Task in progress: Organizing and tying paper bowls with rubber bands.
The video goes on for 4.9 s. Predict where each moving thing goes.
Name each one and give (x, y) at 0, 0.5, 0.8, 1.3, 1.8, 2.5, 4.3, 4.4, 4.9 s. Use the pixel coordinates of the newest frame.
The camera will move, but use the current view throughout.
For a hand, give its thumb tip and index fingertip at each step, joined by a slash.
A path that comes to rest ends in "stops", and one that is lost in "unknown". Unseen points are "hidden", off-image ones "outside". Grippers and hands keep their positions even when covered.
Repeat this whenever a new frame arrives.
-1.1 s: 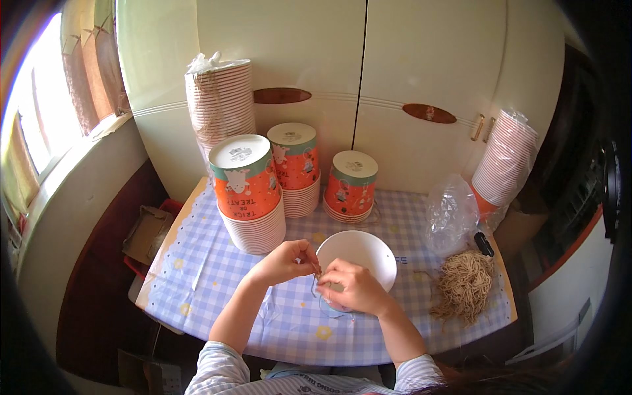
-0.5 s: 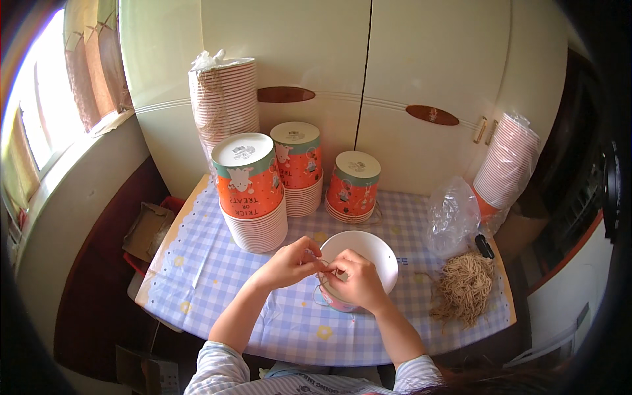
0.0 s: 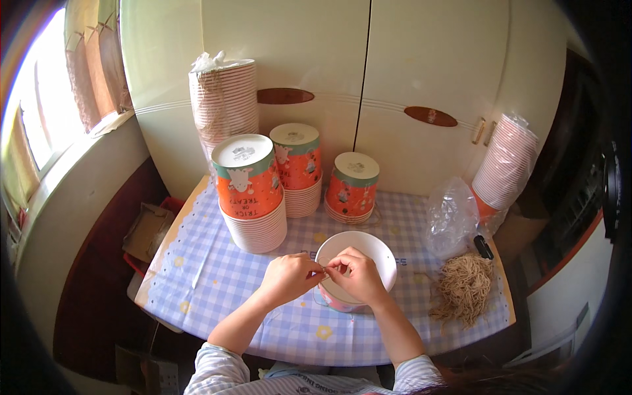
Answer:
left hand: (323, 277)/(319, 273) (314, 271)/(315, 266) (318, 271)/(321, 265) (319, 269)/(320, 262) (321, 272)/(320, 269) (319, 266)/(322, 266) (320, 272)/(321, 270) (319, 267)/(320, 268) (312, 255)/(312, 257)

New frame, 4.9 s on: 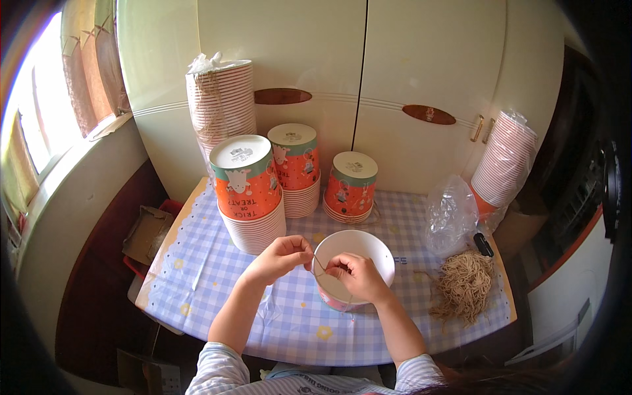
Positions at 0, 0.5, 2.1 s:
left hand: (311, 256)/(312, 257) (323, 269)/(319, 268) (317, 262)/(314, 262)

